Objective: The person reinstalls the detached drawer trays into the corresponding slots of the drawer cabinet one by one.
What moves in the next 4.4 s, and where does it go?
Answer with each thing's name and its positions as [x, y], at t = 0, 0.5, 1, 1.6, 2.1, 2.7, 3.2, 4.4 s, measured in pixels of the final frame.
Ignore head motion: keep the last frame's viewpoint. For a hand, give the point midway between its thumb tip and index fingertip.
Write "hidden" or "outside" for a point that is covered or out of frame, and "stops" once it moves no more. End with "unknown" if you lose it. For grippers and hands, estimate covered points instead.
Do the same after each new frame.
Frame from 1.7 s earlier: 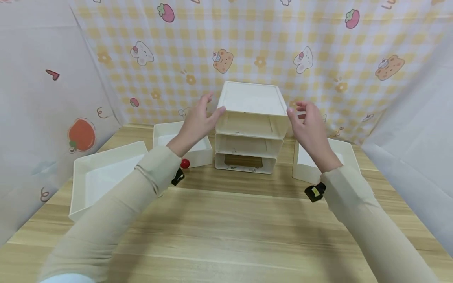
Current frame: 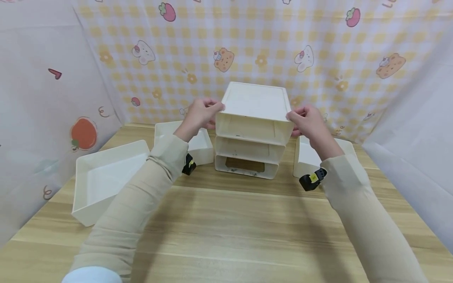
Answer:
left hand: [221, 105] [221, 107] [220, 109] [220, 110] [220, 109] [201, 121] [159, 134] [69, 172]
right hand: [288, 115] [290, 117] [291, 121] stops

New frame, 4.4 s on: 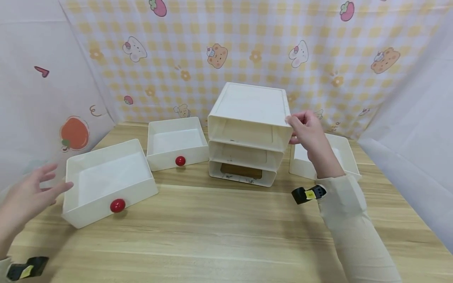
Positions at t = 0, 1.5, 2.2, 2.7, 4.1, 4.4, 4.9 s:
cream drawer tray with red knob: [109, 181] [109, 181] [100, 178] [106, 173] [178, 199] [191, 205] [217, 214]
left hand: [57, 173] [61, 190] [50, 187] [49, 182] [133, 195] [148, 198] [176, 202]

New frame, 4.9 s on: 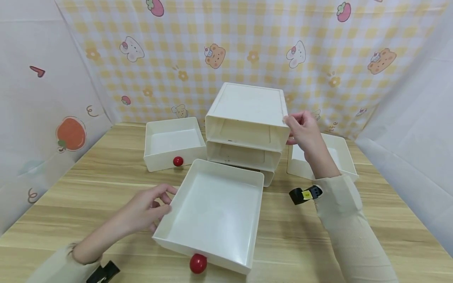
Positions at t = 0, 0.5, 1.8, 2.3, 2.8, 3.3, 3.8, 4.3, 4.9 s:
cream drawer tray with red knob: [214, 215] [230, 219] [231, 212] [232, 211] [232, 204] [234, 197] [236, 190] [236, 186] [237, 184]
left hand: [173, 202] [189, 205] [190, 202] [191, 201] [193, 196] [196, 189] [199, 182] [201, 177] [202, 172]

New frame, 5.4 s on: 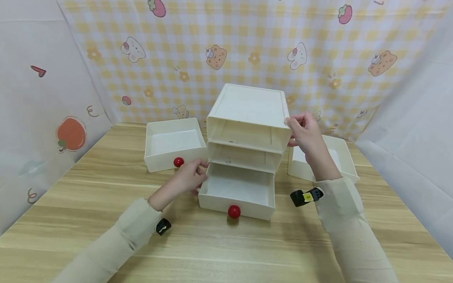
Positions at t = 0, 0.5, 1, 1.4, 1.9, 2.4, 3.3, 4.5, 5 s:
cream drawer tray with red knob: [239, 184] [238, 184] [239, 184] [239, 184] [239, 184] [241, 181] [242, 177] stops
left hand: [205, 172] [212, 184] [220, 200] [221, 199] [221, 197] [225, 190] [227, 176] [233, 186] [234, 187]

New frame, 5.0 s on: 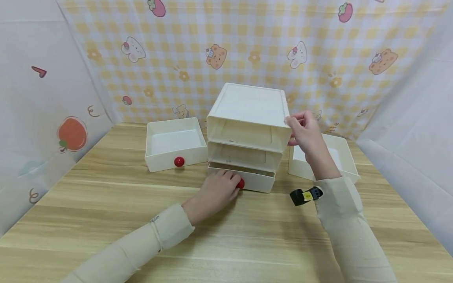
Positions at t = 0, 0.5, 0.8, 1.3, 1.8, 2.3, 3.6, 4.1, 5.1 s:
left hand: [234, 186] [236, 185] [236, 182] [237, 180] [237, 181] [237, 179] [214, 172] [173, 149] [142, 147]

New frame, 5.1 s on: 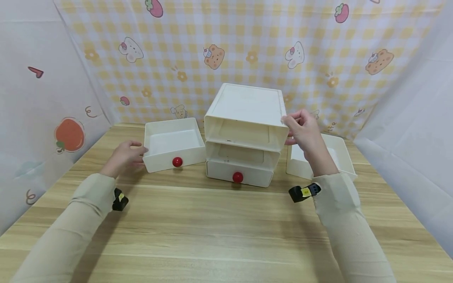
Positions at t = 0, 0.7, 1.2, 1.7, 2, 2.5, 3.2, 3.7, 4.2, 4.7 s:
cream drawer tray with red knob: [174, 144] [174, 144] [174, 144] [171, 144] [168, 145] [166, 147] [164, 161] [158, 173] [155, 184] [156, 188]
left hand: [140, 147] [141, 148] [141, 147] [138, 149] [133, 150] [130, 155] [121, 168] [111, 180] [105, 191] [103, 195]

